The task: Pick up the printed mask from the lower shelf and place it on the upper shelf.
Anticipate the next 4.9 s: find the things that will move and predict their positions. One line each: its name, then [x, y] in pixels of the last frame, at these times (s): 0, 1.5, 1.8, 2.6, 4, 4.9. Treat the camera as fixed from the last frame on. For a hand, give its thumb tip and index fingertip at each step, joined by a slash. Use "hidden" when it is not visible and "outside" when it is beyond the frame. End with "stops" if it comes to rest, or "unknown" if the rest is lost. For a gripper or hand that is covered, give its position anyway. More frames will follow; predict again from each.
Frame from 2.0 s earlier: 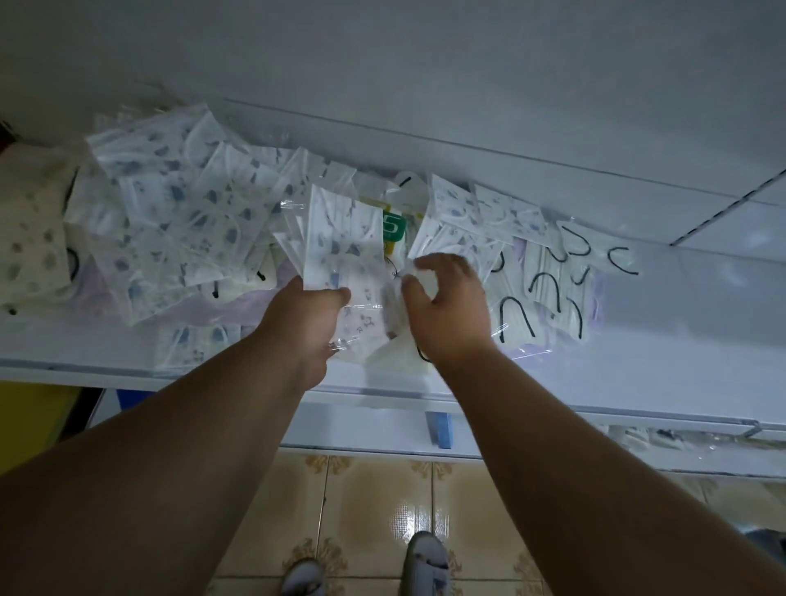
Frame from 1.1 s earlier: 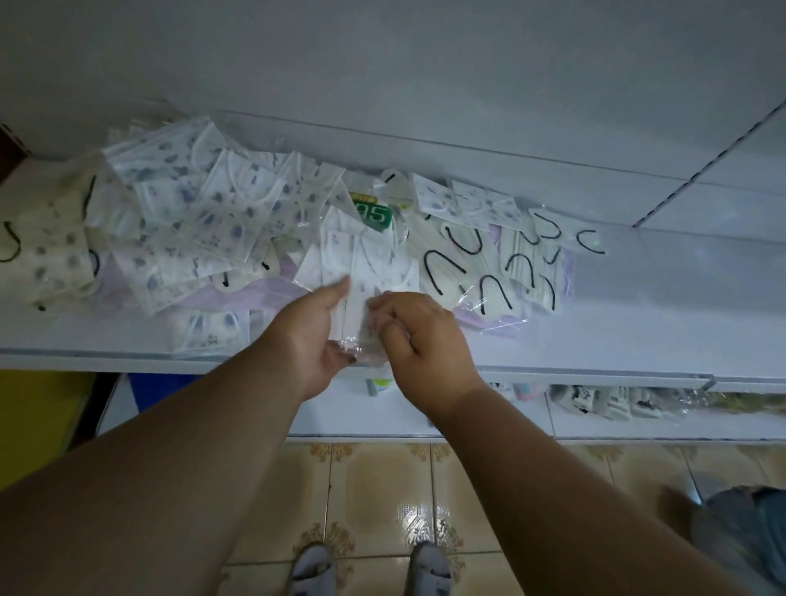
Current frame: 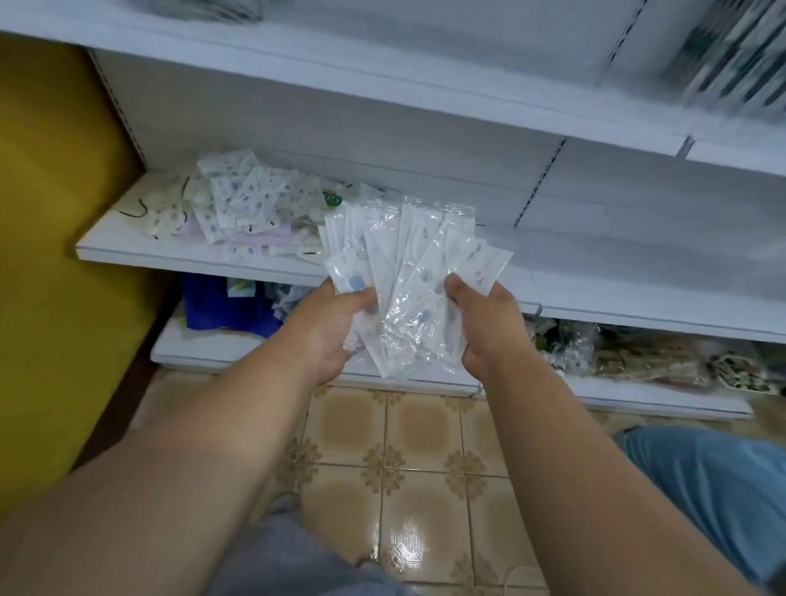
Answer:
bunch of printed masks: [411, 283] outside [406, 20] [379, 26] [366, 21] hidden
left hand: [379, 297]/[377, 286] outside [370, 19]/outside [349, 11]/[365, 5] [343, 206]/[349, 200] [370, 219]/[371, 213]
right hand: [441, 277]/[442, 278] outside [426, 13]/[429, 18] [392, 27]/[402, 32] [375, 177]/[378, 173] [376, 213]/[396, 192]

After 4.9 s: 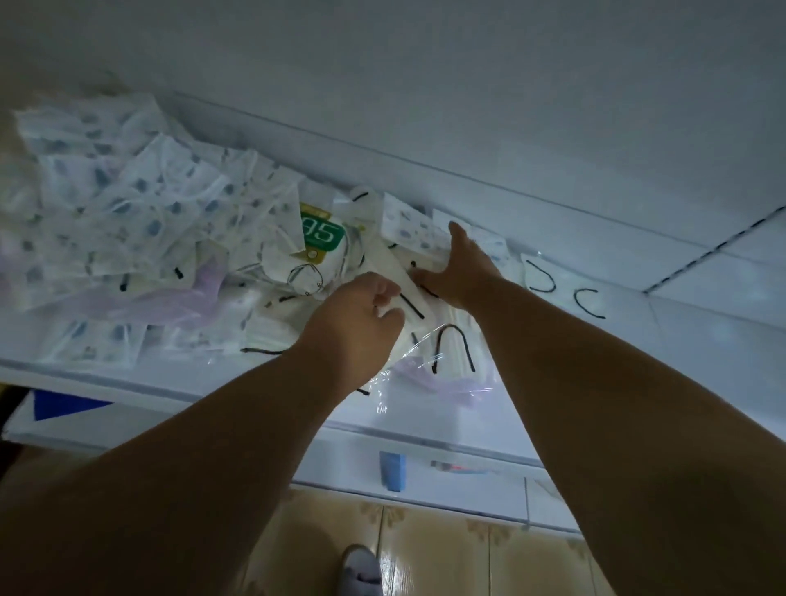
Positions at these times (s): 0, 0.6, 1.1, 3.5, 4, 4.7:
bunch of printed masks: [430, 234] [256, 324] outside outside outside outside
left hand: [399, 310]/[403, 293] [239, 268]/[311, 278] outside outside outside outside
right hand: [408, 270]/[452, 226] [341, 309]/[304, 298] [114, 294]/[140, 262] [70, 147]/[89, 175] [23, 257]/[16, 256] outside/[23, 359]

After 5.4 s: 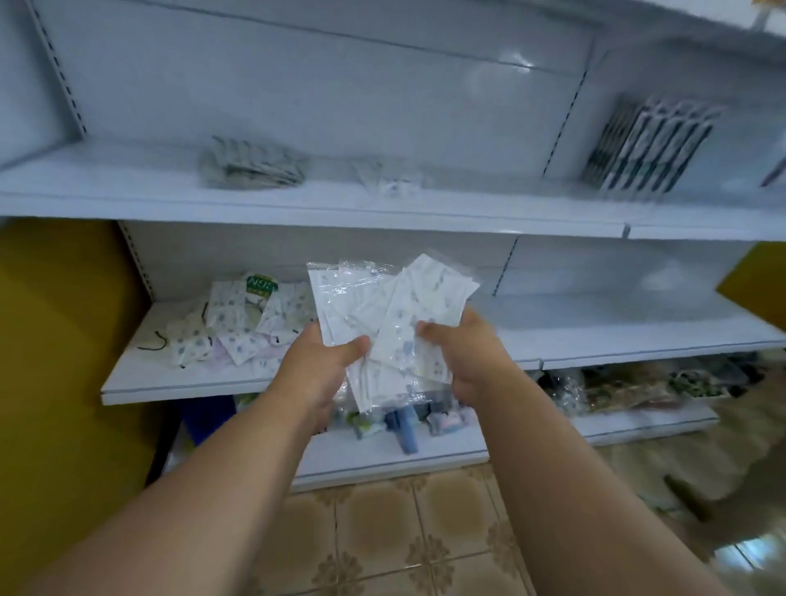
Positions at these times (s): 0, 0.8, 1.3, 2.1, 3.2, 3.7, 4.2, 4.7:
bunch of printed masks: [391, 332] [431, 160] [427, 166] [413, 169] [368, 170] hidden hidden hidden
left hand: [371, 337]/[362, 317] [403, 159]/[401, 161] [407, 181]/[380, 161] [397, 165]/[390, 174] [269, 320]/[274, 310] [210, 336]/[214, 326] [175, 345]/[170, 341] [183, 335]/[180, 343]
right hand: [412, 328]/[415, 311] [447, 170]/[448, 156] [450, 171]/[449, 167] [418, 155]/[425, 147] [309, 289]/[313, 292] [242, 319]/[246, 316] [209, 341]/[213, 328] [198, 349]/[189, 341]

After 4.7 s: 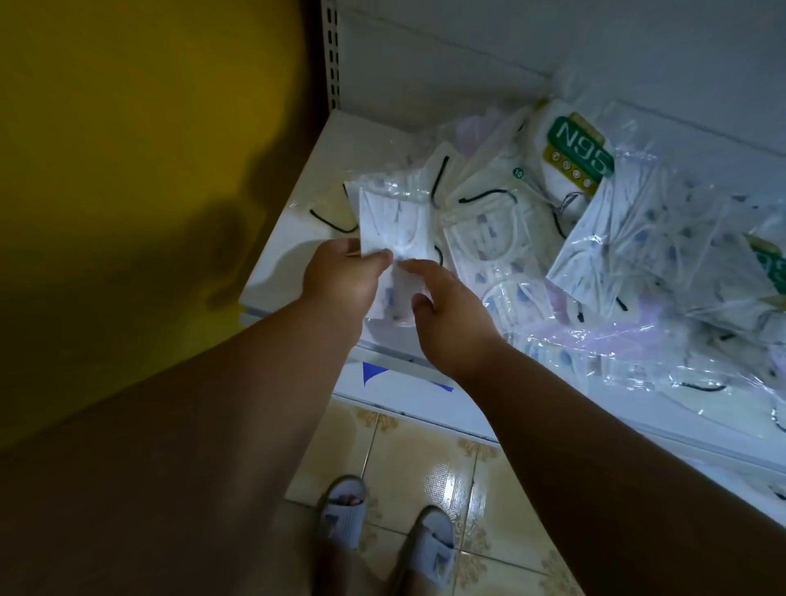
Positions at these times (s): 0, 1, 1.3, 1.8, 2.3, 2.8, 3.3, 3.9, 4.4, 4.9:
bunch of printed masks: [395, 246] [390, 282] [418, 295] [479, 301] [523, 354] [547, 303] [552, 318] [574, 349] [645, 549] hidden
left hand: [399, 249]/[382, 252] [403, 293]/[398, 278] [414, 245]/[417, 281] [479, 287]/[479, 279] [529, 347]/[530, 331] [552, 246]/[568, 296] [573, 323]/[542, 299] [565, 338]/[571, 329] outside/[649, 569] unknown
right hand: [423, 295]/[403, 261] [473, 305]/[493, 247] [453, 306]/[428, 305] [551, 288]/[644, 241] [584, 269]/[632, 232] [581, 344]/[542, 330] [672, 305]/[722, 258] [622, 370]/[622, 368] outside/[705, 578] unknown

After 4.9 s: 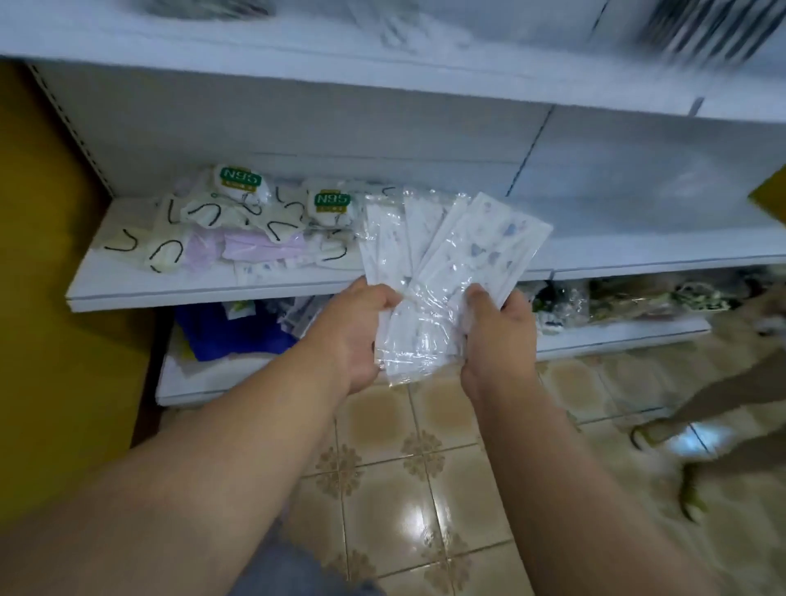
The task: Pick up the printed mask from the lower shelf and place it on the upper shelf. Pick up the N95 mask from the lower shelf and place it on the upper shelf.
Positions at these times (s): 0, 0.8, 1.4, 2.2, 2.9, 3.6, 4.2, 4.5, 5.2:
bunch of printed masks: [436, 280] [468, 8] [430, 10] [410, 14] stops
N95 mask pack with green label: [330, 205] [330, 205] [330, 205] [330, 205] [330, 205] [330, 196] [333, 187] [348, 221] [652, 162]
left hand: [401, 299]/[408, 290] [453, 22]/outside [425, 4]/outside outside [282, 199]/[279, 186] [309, 240]/[304, 231] [297, 214]/[302, 231] [328, 234]/[334, 230] [598, 174]/[600, 159]
right hand: [468, 289]/[466, 282] [492, 40]/[489, 32] [458, 5]/[466, 12] outside [315, 167]/[314, 169] [338, 202]/[353, 212] [351, 208]/[354, 209] [374, 225]/[377, 225] [685, 173]/[666, 197]

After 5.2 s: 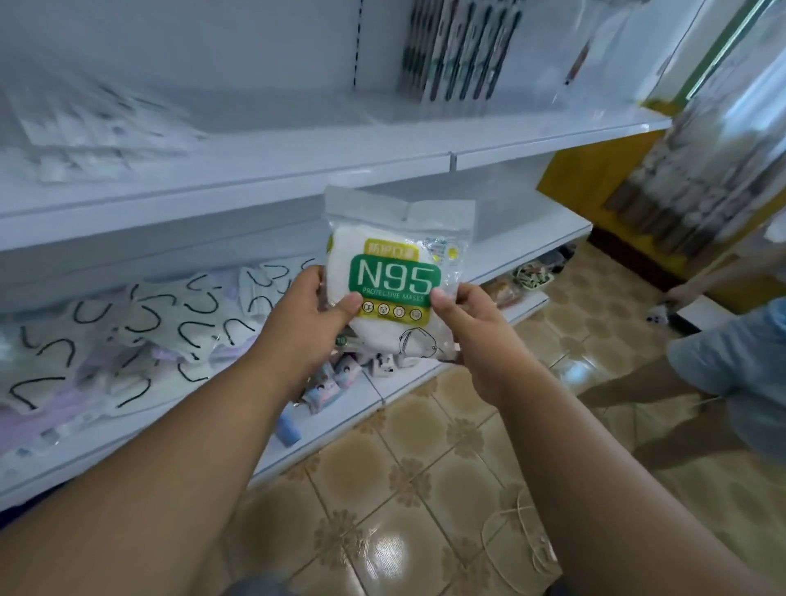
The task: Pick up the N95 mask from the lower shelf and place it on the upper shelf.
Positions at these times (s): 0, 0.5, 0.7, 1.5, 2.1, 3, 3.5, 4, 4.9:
N95 mask pack with green label: [394, 283] [346, 112] [330, 82] [315, 47] [266, 39] hidden hidden hidden hidden
N95 mask pack with green label: outside outside outside outside outside outside outside outside [95, 436]
left hand: [356, 293]/[352, 277] [314, 131]/[300, 129] [299, 112]/[274, 92] [285, 108]/[273, 100] [21, 308]/[9, 299] outside outside outside [29, 444]/[33, 444]
right hand: [427, 287]/[433, 291] [382, 141]/[387, 150] [362, 98]/[373, 89] [297, 62]/[295, 55] outside outside outside outside [134, 437]/[151, 438]

